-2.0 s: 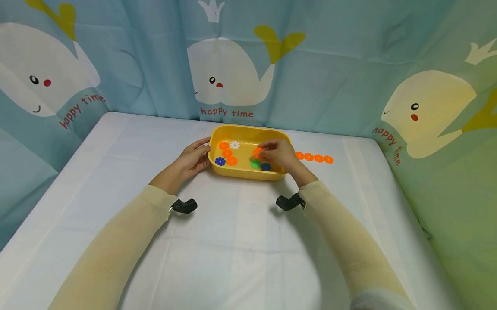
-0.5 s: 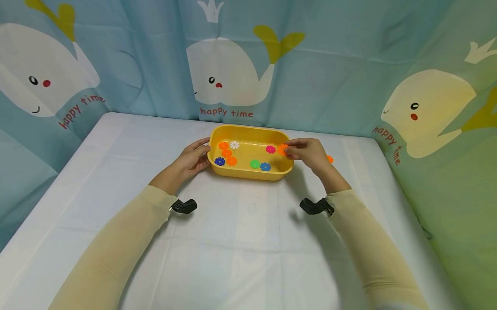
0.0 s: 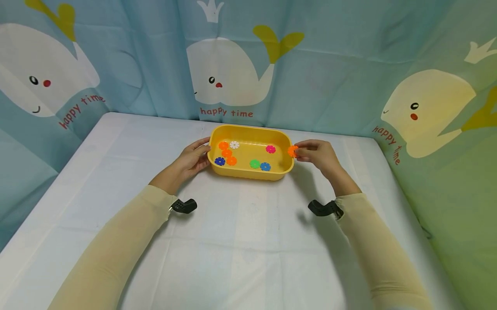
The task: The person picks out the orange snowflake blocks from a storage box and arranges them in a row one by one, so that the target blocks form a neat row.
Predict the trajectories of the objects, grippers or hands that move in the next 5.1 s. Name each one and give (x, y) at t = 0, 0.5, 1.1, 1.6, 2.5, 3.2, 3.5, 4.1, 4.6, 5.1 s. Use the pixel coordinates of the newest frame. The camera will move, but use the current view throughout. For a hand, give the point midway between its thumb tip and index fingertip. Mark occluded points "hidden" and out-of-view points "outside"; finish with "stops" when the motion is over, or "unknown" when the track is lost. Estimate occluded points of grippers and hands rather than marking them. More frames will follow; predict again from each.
orange snowflake block: (294, 152) (300, 154) (304, 158) (302, 162) stops
right hand: (305, 148) (313, 150) (317, 156) (315, 159) (312, 162) (313, 162) (315, 162) (305, 148) (283, 144) (256, 149)

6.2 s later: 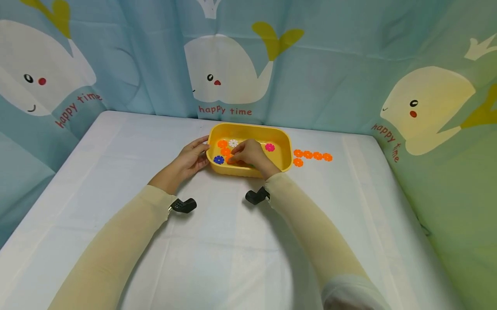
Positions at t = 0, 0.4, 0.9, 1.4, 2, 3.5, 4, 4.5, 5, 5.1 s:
orange snowflake block: (230, 159) (230, 159) (230, 159) (230, 158) (232, 156) (254, 153) (257, 153) (261, 153) (265, 153) (265, 153)
right hand: (240, 157) (240, 158) (241, 158) (242, 157) (242, 155) (265, 151) (269, 150) (271, 150) (276, 151) (277, 150)

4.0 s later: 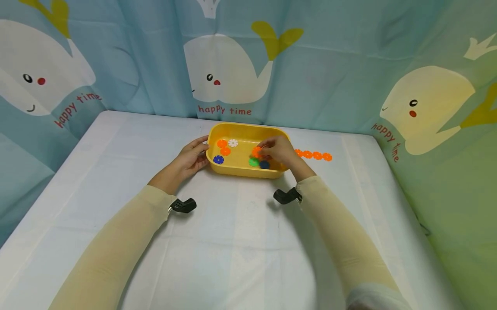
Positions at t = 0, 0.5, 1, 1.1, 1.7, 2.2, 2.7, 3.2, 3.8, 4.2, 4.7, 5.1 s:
orange snowflake block: (257, 152) (260, 153) (264, 153) (265, 153) (273, 151) (286, 151) (297, 153) (306, 155) (308, 159) (308, 162) stops
right hand: (268, 150) (271, 150) (275, 150) (276, 150) (286, 148) (298, 149) (310, 151) (318, 152) (321, 158) (322, 160) stops

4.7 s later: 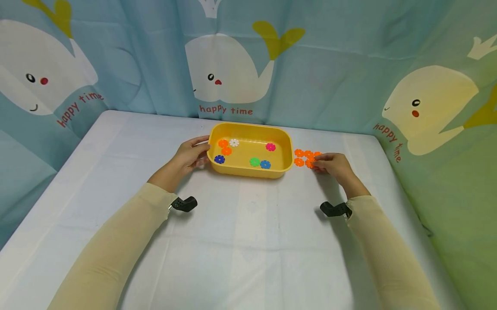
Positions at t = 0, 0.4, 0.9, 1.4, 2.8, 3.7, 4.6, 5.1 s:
right hand: (323, 162) (323, 162) (324, 162) (322, 155) (252, 140) (239, 147) (237, 150) (237, 151)

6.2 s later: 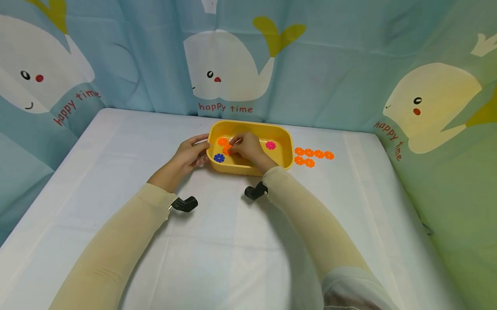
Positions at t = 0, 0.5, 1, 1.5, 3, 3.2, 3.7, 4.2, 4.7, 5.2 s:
orange snowflake block: (228, 150) (230, 150) (234, 150) (244, 149) (269, 146) (271, 145) (282, 145) (292, 148) (303, 148) (313, 151)
right hand: (239, 148) (241, 147) (246, 147) (256, 147) (280, 144) (283, 143) (293, 144) (304, 146) (316, 145) (326, 148)

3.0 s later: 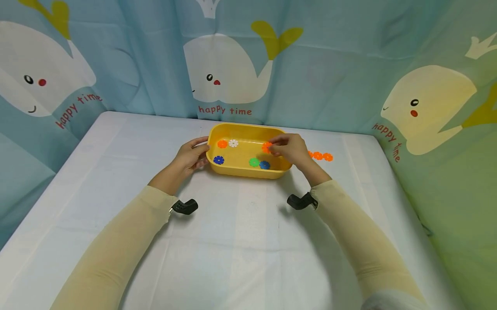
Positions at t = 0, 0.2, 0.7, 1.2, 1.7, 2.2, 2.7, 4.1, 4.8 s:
orange snowflake block: (268, 148) (270, 147) (281, 147) (291, 150) (302, 150) (312, 153) (317, 158) (319, 166) (319, 167)
right hand: (279, 146) (282, 145) (292, 145) (303, 148) (314, 147) (324, 150) (330, 155) (332, 163) (332, 162)

